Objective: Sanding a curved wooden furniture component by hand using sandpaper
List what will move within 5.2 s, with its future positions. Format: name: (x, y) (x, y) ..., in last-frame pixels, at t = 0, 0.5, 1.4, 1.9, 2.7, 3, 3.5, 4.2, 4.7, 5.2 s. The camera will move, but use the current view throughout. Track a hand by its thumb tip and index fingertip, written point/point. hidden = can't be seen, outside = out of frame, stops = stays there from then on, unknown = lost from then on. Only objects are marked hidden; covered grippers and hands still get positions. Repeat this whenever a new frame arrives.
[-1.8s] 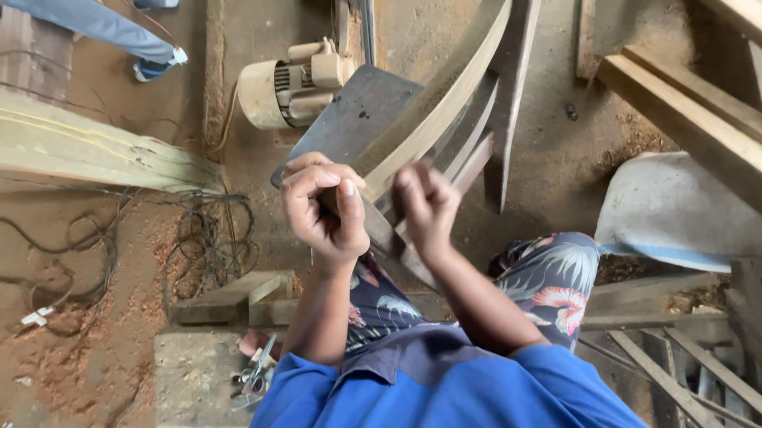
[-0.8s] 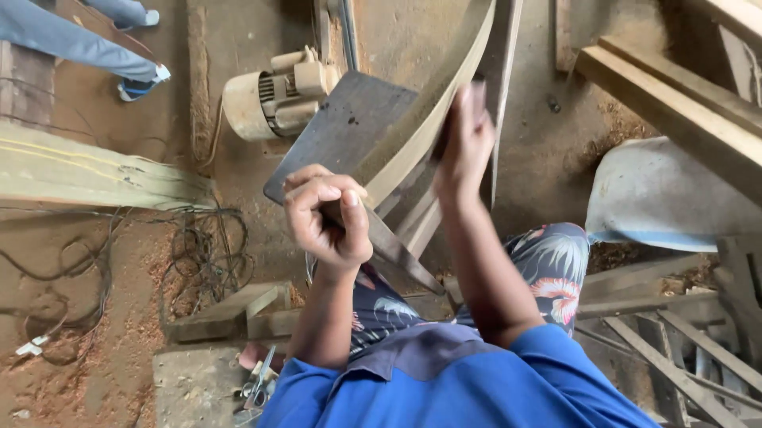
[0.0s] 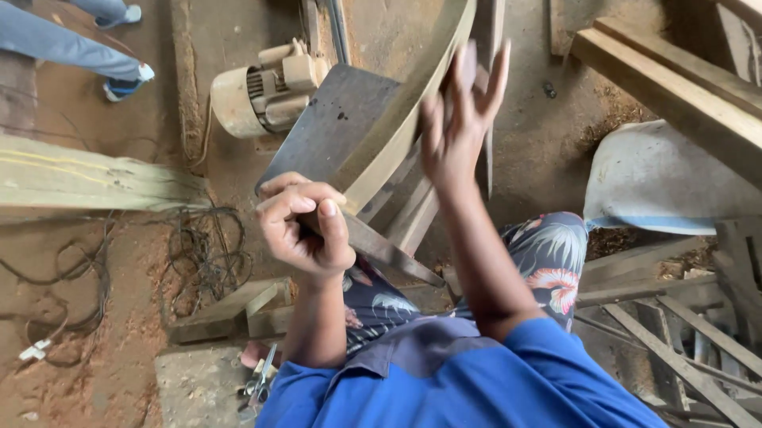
curved wooden chair back frame: (405, 133) (405, 138) (401, 131) (408, 127) (421, 124) (422, 119) (421, 111) (411, 111) (412, 103) (423, 113)
folded reddish sandpaper: (462, 71) (467, 30) (421, 110) (383, 157) (374, 199) (406, 146) (414, 145) (437, 80) (430, 80) (470, 8)
left hand: (326, 201)/(303, 203) (331, 207)/(307, 210) (332, 199)/(315, 209) (331, 186)/(316, 196) (336, 189)/(324, 201) (334, 185)/(321, 198) (326, 192)/(309, 200) (312, 193)/(296, 207) (308, 191)/(293, 205) (321, 209)/(304, 220)
right hand: (425, 92)/(453, 52) (461, 38)/outside (406, 152)/(409, 120) (386, 182)/(387, 141) (379, 224)/(382, 179) (398, 173)/(409, 130) (409, 167)/(420, 128) (429, 94)/(443, 54) (428, 91)/(442, 54) (461, 40)/(472, 4)

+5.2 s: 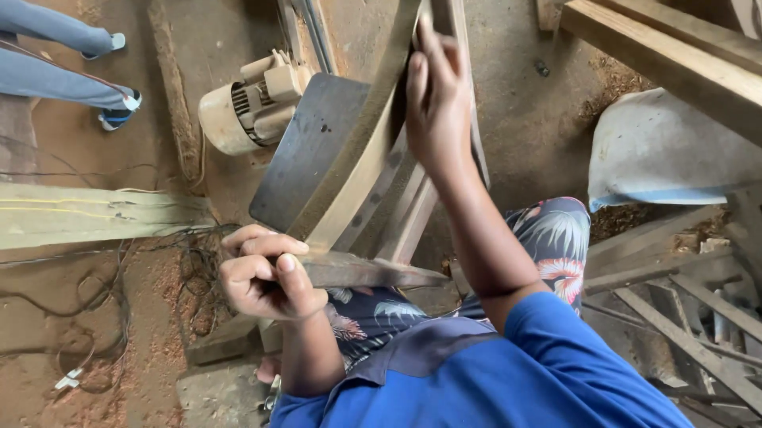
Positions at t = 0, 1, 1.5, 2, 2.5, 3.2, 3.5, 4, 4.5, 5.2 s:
curved wooden chair back frame: (379, 149) (382, 188) (355, 172) (367, 156) (359, 151) (357, 165) (369, 146) (358, 160) (364, 155) (372, 152)
folded reddish sandpaper: (419, 33) (447, 64) (405, 103) (355, 196) (350, 189) (385, 118) (372, 165) (390, 152) (354, 218) (356, 212)
left hand: (284, 258)/(268, 271) (303, 295)/(300, 312) (285, 272)/(281, 290) (276, 274)/(273, 291) (275, 261)/(262, 269) (281, 241)/(200, 240) (288, 235)/(184, 248) (290, 234)/(190, 240) (289, 235)/(199, 226) (300, 247)/(224, 232)
right hand: (414, 65)/(421, 28) (448, 96)/(447, 53) (398, 122)/(399, 82) (358, 196)/(349, 166) (361, 205)/(352, 171) (384, 163)/(374, 125) (356, 206)/(344, 177) (354, 176)/(349, 159) (346, 224)/(333, 205) (357, 205)/(354, 184)

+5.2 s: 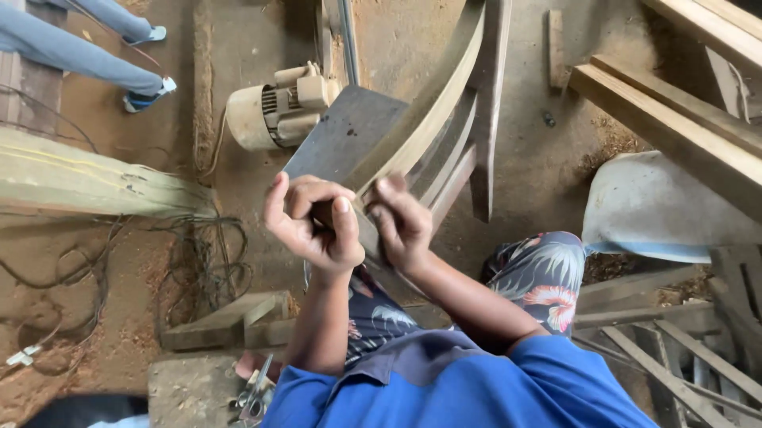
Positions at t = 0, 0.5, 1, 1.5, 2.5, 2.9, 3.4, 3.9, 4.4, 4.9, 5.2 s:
curved wooden chair back frame: (429, 121) (421, 127) (429, 129) (421, 121) (424, 125) (424, 128) (413, 145) (422, 126) (413, 129) (417, 135) (419, 133)
folded reddish sandpaper: (388, 190) (433, 142) (384, 198) (376, 183) (386, 185) (385, 172) (454, 108) (415, 155) (426, 141) (437, 120) (447, 85)
left hand: (345, 202)/(281, 175) (344, 207)/(285, 183) (340, 203)/(280, 183) (329, 201)/(282, 165) (336, 193)/(322, 161) (334, 189)/(324, 171) (338, 198)/(335, 187) (335, 190)/(334, 188) (327, 193)/(321, 188) stops
right hand: (390, 184)/(391, 163) (406, 167)/(416, 144) (380, 203)/(382, 185) (363, 209)/(352, 191) (380, 198)/(370, 181) (386, 173)/(379, 171) (433, 131)/(432, 113) (403, 162)/(408, 142) (411, 150)/(420, 129) (417, 135)/(447, 94) (446, 100)/(455, 66)

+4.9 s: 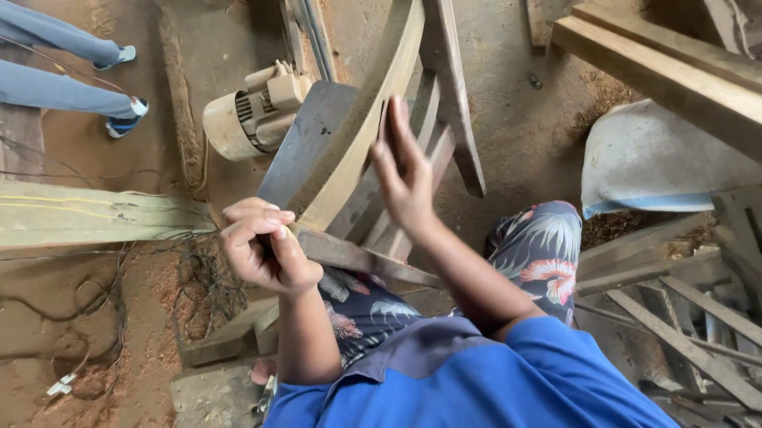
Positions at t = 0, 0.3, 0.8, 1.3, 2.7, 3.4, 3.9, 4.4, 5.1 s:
curved wooden chair back frame: (363, 143) (365, 140) (359, 142) (362, 146) (374, 146) (370, 151) (375, 140) (370, 127) (370, 122)
folded reddish sandpaper: (391, 119) (396, 81) (394, 90) (412, 30) (428, 44) (424, 46) (428, 51) (400, 104) (395, 114)
left hand: (277, 224)/(270, 221) (278, 220)/(271, 215) (279, 232)/(270, 227) (279, 231)/(271, 227) (285, 244)/(276, 239) (278, 252)/(272, 250) (278, 249)/(277, 243) (273, 241)/(290, 236) (277, 232)/(292, 226)
right hand: (372, 137)/(397, 90) (397, 96)/(402, 60) (374, 108)/(412, 52) (405, 43)/(416, 8) (436, 56)/(429, 10) (425, 78)/(429, 24) (427, 75)/(426, 34) (409, 118)/(402, 68) (401, 136)/(395, 85)

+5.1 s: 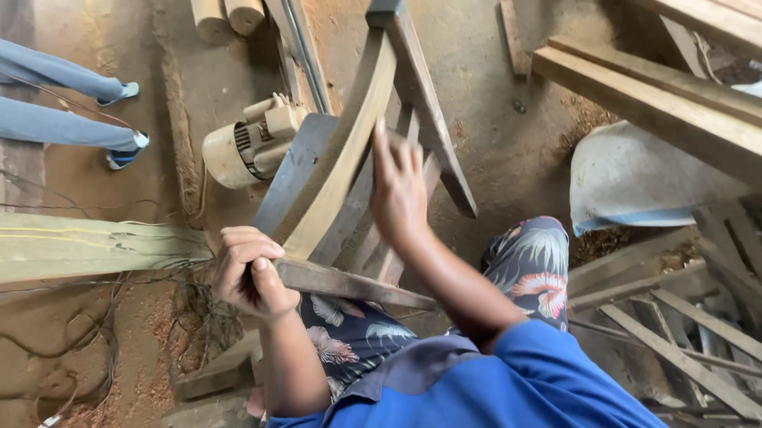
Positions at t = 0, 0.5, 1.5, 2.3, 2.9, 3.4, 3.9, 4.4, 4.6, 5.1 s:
curved wooden chair back frame: (352, 152) (349, 156) (357, 145) (356, 147) (352, 159) (348, 159) (352, 162) (353, 167) (344, 173) (344, 151)
folded reddish sandpaper: (379, 143) (375, 144) (373, 157) (342, 183) (391, 70) (388, 62) (401, 58) (404, 88) (389, 107) (308, 215)
left hand: (266, 257)/(281, 251) (273, 245)/(290, 243) (279, 237)/(288, 234) (276, 240)/(292, 237) (284, 247)/(293, 243) (279, 248)/(290, 243) (281, 252)/(295, 249) (282, 249)/(295, 246) (274, 239)/(280, 227) (255, 237)/(266, 230)
right hand: (386, 162)/(377, 116) (379, 174)/(379, 121) (391, 120)/(399, 69) (356, 195)/(342, 159) (401, 99)/(392, 45) (404, 104)/(387, 44) (402, 66)/(400, 31) (407, 87)/(406, 60) (383, 107)/(380, 68) (302, 221)/(319, 181)

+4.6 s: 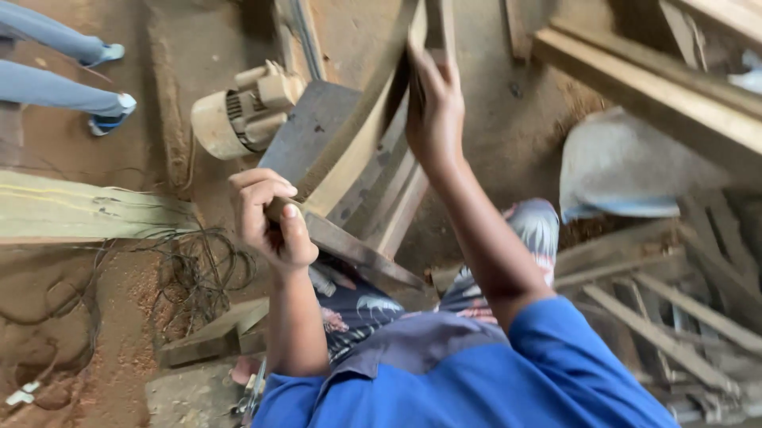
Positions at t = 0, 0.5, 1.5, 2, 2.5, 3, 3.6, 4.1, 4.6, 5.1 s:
curved wooden chair back frame: (369, 133) (372, 109) (368, 125) (378, 121) (352, 122) (348, 125) (349, 123) (344, 131) (361, 129) (367, 127)
folded reddish sandpaper: (414, 71) (325, 178) (296, 184) (294, 192) (309, 216) (324, 230) (325, 218) (317, 216) (319, 196) (408, 93)
left hand: (292, 197)/(297, 187) (272, 193)/(280, 188) (254, 190)/(252, 188) (248, 196)/(246, 197) (223, 169)/(258, 164) (221, 170)/(256, 167) (235, 171)/(267, 169) (230, 174)/(264, 174) (243, 180)/(281, 180) (244, 179)/(280, 180)
right hand: (407, 72)/(410, 27) (317, 184)/(339, 142) (287, 188)/(298, 178) (292, 201)/(297, 190) (318, 221)/(306, 200) (335, 231)/(320, 216) (333, 230)/(321, 212) (337, 235)/(314, 210) (343, 202)/(322, 178) (406, 128)/(409, 89)

